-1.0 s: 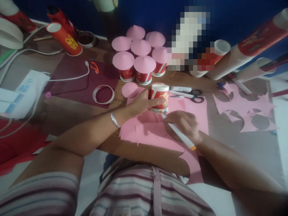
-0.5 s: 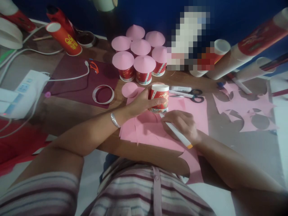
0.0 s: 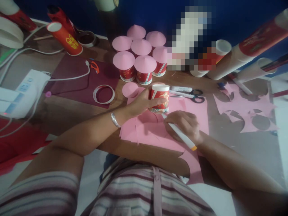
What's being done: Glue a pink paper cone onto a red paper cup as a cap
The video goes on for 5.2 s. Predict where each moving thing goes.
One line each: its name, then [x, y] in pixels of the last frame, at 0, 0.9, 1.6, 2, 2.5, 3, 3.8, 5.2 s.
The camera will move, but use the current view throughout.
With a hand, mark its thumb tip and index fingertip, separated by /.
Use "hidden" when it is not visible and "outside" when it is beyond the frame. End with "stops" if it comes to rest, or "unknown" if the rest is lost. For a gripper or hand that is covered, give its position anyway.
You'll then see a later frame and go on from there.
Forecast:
left hand: [167, 101]/[166, 88] [167, 101]/[166, 88] [167, 100]/[165, 87] [167, 101]/[164, 92] [166, 99]/[165, 93] [167, 99]/[165, 92] [170, 100]/[164, 93] [165, 95]/[161, 84]

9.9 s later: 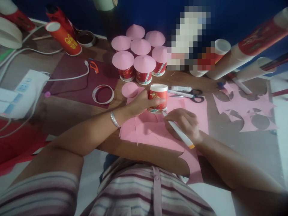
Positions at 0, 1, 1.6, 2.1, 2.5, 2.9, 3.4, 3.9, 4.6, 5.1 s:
right hand: [166, 119]/[165, 122] [167, 118]/[167, 122] [166, 119]/[165, 123] [166, 119]/[165, 123] [165, 119]/[164, 123] [166, 118]/[165, 122] [165, 120]/[163, 123] [164, 119]/[163, 122] [166, 118]/[165, 122] [165, 123]/[163, 127]

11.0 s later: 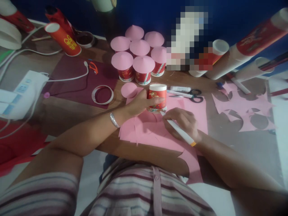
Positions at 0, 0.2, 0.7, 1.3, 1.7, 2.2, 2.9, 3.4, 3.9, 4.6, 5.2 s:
white craft knife with orange end: [178, 129] [178, 129] [178, 127] [178, 134] [175, 138] [175, 137] [174, 133] [175, 136] [174, 134] stops
left hand: [165, 100]/[163, 98] [166, 101]/[163, 98] [166, 101]/[163, 98] [166, 101]/[162, 96] [167, 100]/[163, 96] [166, 98]/[162, 96] [159, 92]/[161, 81] [159, 89]/[160, 87] [158, 89]/[160, 87] [158, 88]/[162, 87] [163, 94]/[162, 91]
right hand: [165, 118]/[164, 120] [165, 118]/[164, 120] [165, 116]/[164, 118] [164, 123]/[163, 126] [162, 126]/[161, 128] [161, 125]/[161, 129] [161, 123]/[161, 126] [161, 126]/[160, 129] [161, 125]/[160, 127] stops

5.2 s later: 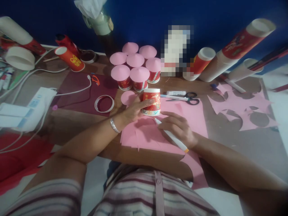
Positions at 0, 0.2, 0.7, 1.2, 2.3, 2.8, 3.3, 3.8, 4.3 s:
red patterned paper cup: [152, 102] [153, 100] [153, 100] [154, 98] [156, 100] [158, 99] [157, 101] [157, 101] [155, 99]
white craft knife with orange end: [172, 136] [172, 135] [172, 133] [174, 131] [192, 112] [191, 108] [190, 116] stops
left hand: [158, 100]/[157, 97] [155, 97]/[156, 94] [153, 97]/[158, 91] [152, 102]/[157, 95] [166, 113]/[161, 101] [164, 113]/[164, 98] [167, 116]/[161, 102] [166, 116]/[161, 102] [160, 110]/[161, 100]
right hand: [161, 128]/[158, 130] [159, 130]/[159, 129] [158, 130]/[158, 127] [161, 129]/[159, 125] [177, 111]/[178, 107] [179, 107]/[177, 104] [176, 112]/[175, 109] [173, 112]/[175, 111] [174, 111]/[177, 109]

